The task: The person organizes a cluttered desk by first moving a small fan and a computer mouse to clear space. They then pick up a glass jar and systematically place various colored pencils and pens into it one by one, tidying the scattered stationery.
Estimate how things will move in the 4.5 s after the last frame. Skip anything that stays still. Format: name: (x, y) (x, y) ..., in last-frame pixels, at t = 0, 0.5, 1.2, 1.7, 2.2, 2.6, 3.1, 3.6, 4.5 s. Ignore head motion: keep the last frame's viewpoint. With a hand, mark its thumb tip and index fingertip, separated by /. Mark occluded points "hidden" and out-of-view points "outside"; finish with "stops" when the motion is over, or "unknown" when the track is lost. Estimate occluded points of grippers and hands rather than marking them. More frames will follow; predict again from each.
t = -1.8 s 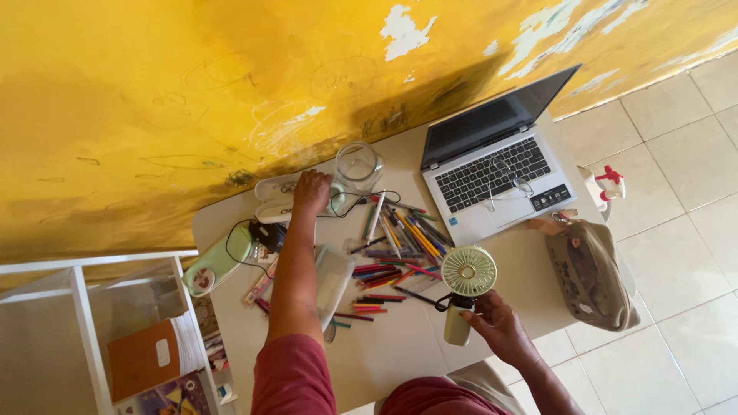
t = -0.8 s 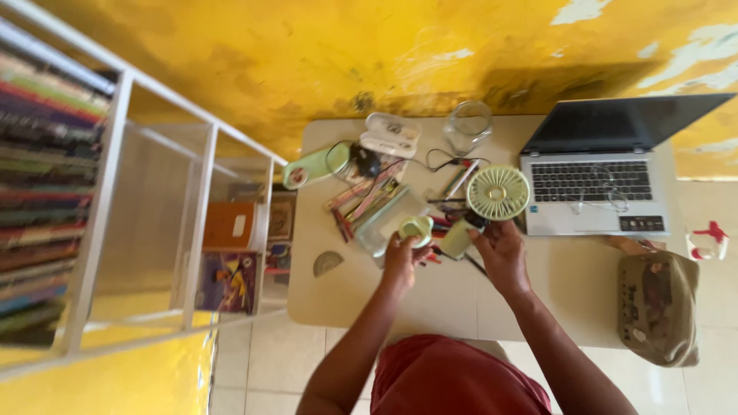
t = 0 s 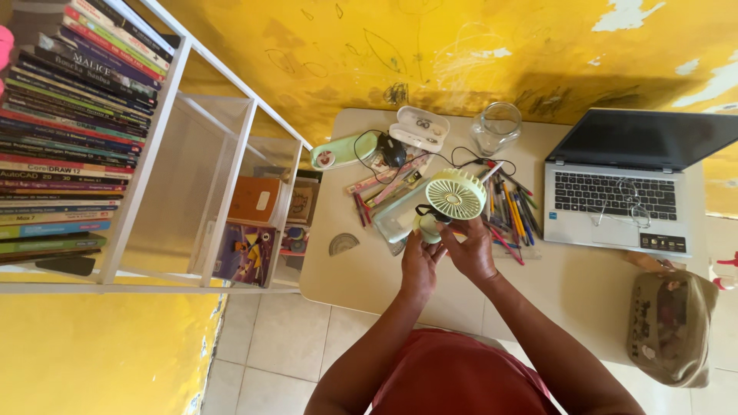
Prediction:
mint green handheld fan: (451, 203) (464, 208) (418, 192) (353, 114) (346, 99) (347, 105) (345, 97) (347, 106) (347, 106)
mint green fan base: (429, 233) (440, 242) (401, 221) (354, 147) (352, 130) stops
left hand: (413, 232)/(429, 224) (421, 239)/(436, 234) (387, 218)/(387, 212) (339, 136)/(342, 134) (342, 115)/(340, 119) (341, 121)/(342, 123) (338, 129)/(337, 118) (365, 223)/(362, 215) (414, 162)/(386, 144)
right hand: (441, 226)/(451, 207) (458, 235)/(459, 216) (414, 213)/(411, 191) (349, 126)/(347, 118) (344, 108)/(346, 101) (347, 115)/(351, 107) (351, 111)/(357, 86) (425, 258)/(427, 249) (526, 316)/(528, 307)

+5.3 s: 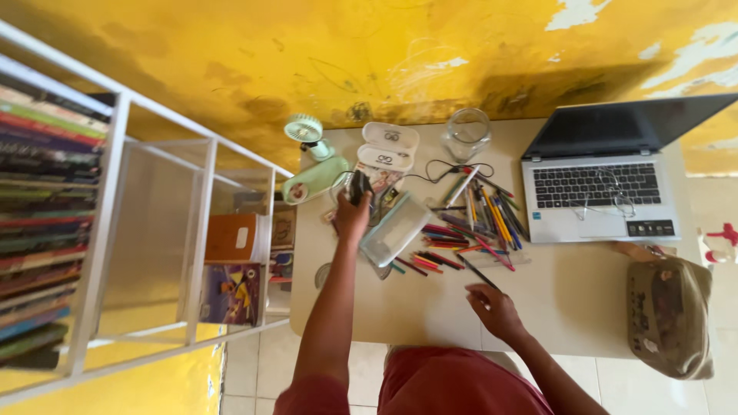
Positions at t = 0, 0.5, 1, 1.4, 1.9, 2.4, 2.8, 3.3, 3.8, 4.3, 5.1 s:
black wired computer mouse: (359, 188) (407, 267) (414, 310) (648, 288) (622, 287) (580, 300) (580, 303) (580, 306) (580, 306) (580, 306) (582, 349)
left hand: (370, 195)/(345, 189) (405, 291)/(388, 264) (395, 217)/(398, 213) (390, 179)/(393, 183) (328, 158)/(327, 164) (387, 243)/(372, 251) (421, 277)/(411, 283) (408, 278)/(410, 278) (344, 262)/(347, 263) (287, 253)/(291, 256) (459, 276)/(449, 269)
right hand: (470, 298)/(468, 288) (401, 262)/(394, 246) (403, 330)/(380, 292) (681, 307)/(618, 243) (635, 284)/(608, 256) (574, 288)/(576, 284) (556, 279)/(563, 268) (469, 296)/(463, 293) (510, 293)/(508, 287) (571, 286)/(571, 290) (645, 316)/(641, 314)

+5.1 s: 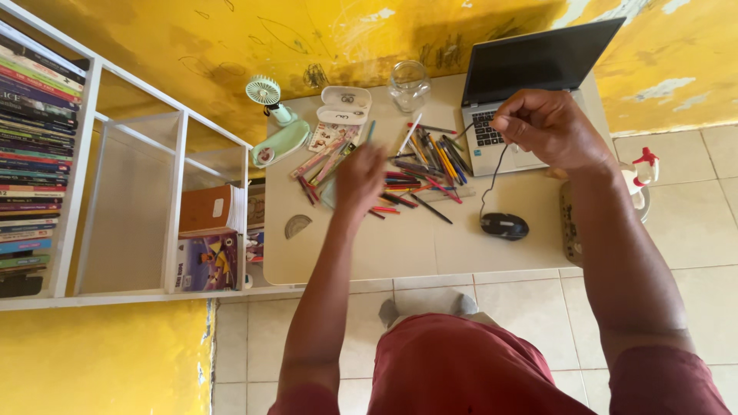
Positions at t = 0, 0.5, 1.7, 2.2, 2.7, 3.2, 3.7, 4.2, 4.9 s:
black wired computer mouse: (504, 226) (508, 218) (547, 176) (517, 176) (551, 198) (512, 179) (499, 186) (497, 183) (489, 193)
left hand: (384, 148)/(380, 151) (495, 93)/(494, 99) (250, 175)/(247, 179) (252, 185)/(250, 193) (277, 170)/(278, 177) (283, 169)/(291, 176) (336, 173)/(343, 174) (390, 197)/(395, 196) (399, 196)/(404, 193)
right hand: (499, 123)/(499, 125) (511, 128)/(513, 135) (646, 42)/(635, 64) (646, 98)/(633, 114) (556, 134)/(549, 135) (459, 163)/(457, 166) (410, 188)/(406, 182) (398, 206)/(394, 217) (524, 133)/(516, 143)

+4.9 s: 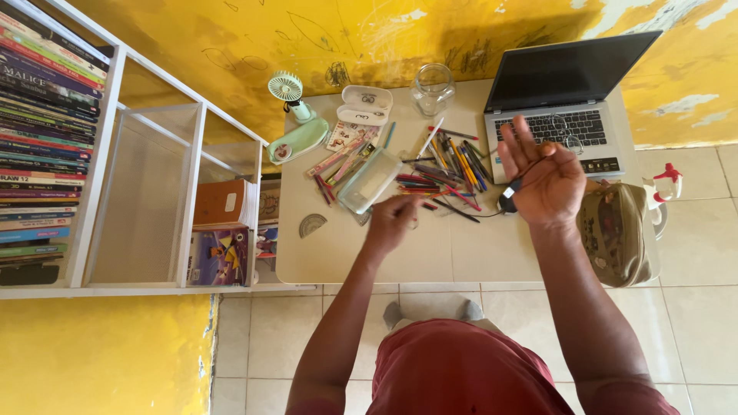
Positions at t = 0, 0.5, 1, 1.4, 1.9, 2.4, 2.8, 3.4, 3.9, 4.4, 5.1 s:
black wired computer mouse: (507, 202) (520, 190) (514, 193) (532, 174) (526, 192) (556, 174) (537, 189) (507, 213) (436, 247) (418, 258) (421, 258)
left hand: (419, 203)/(423, 200) (452, 193)/(456, 187) (485, 200)/(491, 190) (482, 171)/(488, 159) (524, 176)/(520, 176) (553, 167)/(556, 166) (562, 159)/(564, 157) (516, 204)/(518, 201) (450, 216)/(449, 207) (413, 217)/(420, 228) (421, 226)/(414, 240)
right hand: (554, 145)/(547, 155) (469, 194)/(456, 208) (516, 154)/(504, 164) (533, 166)/(523, 190) (531, 170)/(529, 188) (584, 115)/(571, 128) (581, 149)/(584, 176) (556, 139)/(550, 149) (473, 195)/(472, 219) (438, 197)/(434, 217) (439, 215)/(439, 216)

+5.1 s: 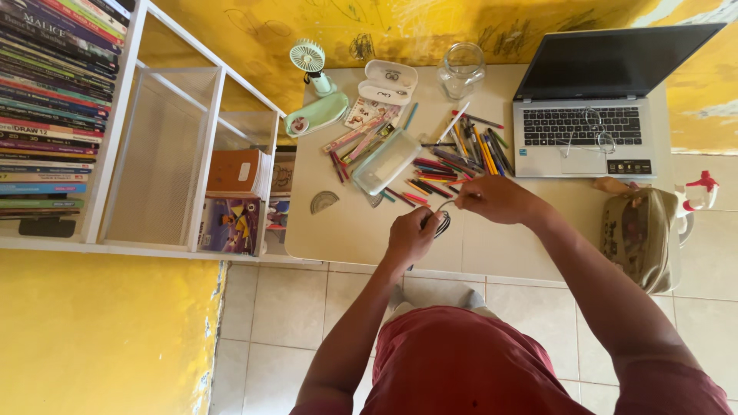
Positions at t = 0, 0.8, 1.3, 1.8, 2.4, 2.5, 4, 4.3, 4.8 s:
black wired computer mouse: (438, 245) (442, 246) (431, 251) (409, 255) (438, 242) (443, 244) (525, 235) (549, 235) (559, 229)
left hand: (441, 213)/(432, 226) (426, 193)/(433, 206) (426, 195)/(428, 205) (431, 206)/(427, 220) (425, 194)/(431, 204) (427, 195)/(434, 205) (538, 223)/(524, 215) (557, 220)/(551, 219) (567, 214)/(552, 208)
right hand: (461, 204)/(461, 205) (463, 207)/(455, 196) (459, 226)/(456, 219) (468, 213)/(468, 209) (446, 210)/(450, 206) (448, 209)/(453, 202) (552, 219)/(543, 216) (576, 209)/(570, 213) (587, 208)/(598, 193)

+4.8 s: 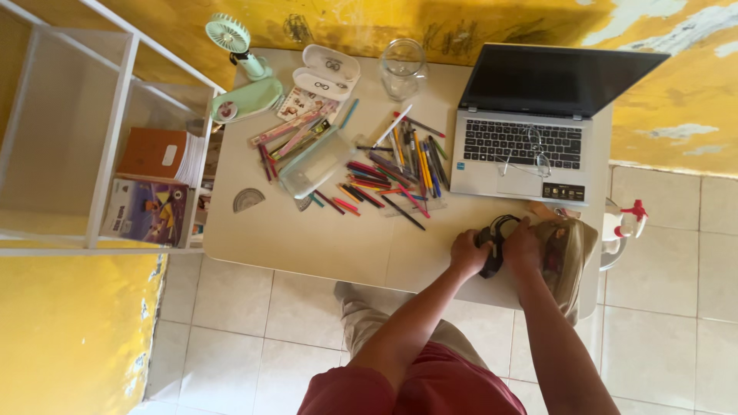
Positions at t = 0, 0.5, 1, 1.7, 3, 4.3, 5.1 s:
clear glass jar: (401, 69) (401, 69) (401, 69) (399, 61) (352, 136) (345, 215) (331, 172)
left hand: (491, 242)/(479, 233) (453, 247)/(449, 243) (321, 234)/(320, 233) (283, 196)/(285, 194) (301, 182)/(305, 195) (319, 220)/(329, 227) (290, 145)/(281, 141)
right hand: (514, 235)/(527, 220) (472, 253)/(474, 241) (412, 240)/(414, 230) (404, 83)/(404, 63) (345, 163)/(355, 155) (336, 244)/(345, 239) (328, 201)/(337, 184)

